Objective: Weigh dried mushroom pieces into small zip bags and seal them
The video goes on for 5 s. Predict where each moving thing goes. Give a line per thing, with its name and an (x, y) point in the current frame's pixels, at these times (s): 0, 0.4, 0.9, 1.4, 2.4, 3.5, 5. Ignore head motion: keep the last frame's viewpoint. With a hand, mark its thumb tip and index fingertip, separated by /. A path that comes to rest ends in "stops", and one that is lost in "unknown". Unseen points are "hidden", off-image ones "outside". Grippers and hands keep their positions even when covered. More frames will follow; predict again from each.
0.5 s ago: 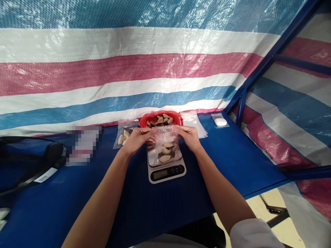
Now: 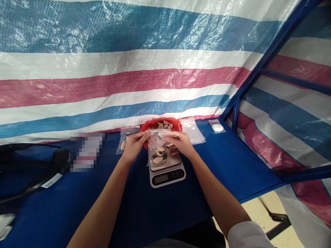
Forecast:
clear zip bag of dried mushroom pieces: (161, 149) (135, 145) (117, 141) (114, 142) stops
left hand: (151, 134)/(153, 136) (122, 136)/(123, 135) (116, 147)/(116, 139) (118, 149)/(119, 139) (120, 145)/(123, 138) (141, 151)/(142, 144) (140, 151)/(142, 142)
right hand: (164, 138)/(163, 137) (139, 135)/(139, 135) (117, 131)/(117, 133) (124, 142)/(122, 141) (127, 148)/(126, 143) (176, 145)/(171, 141) (187, 142)/(184, 137)

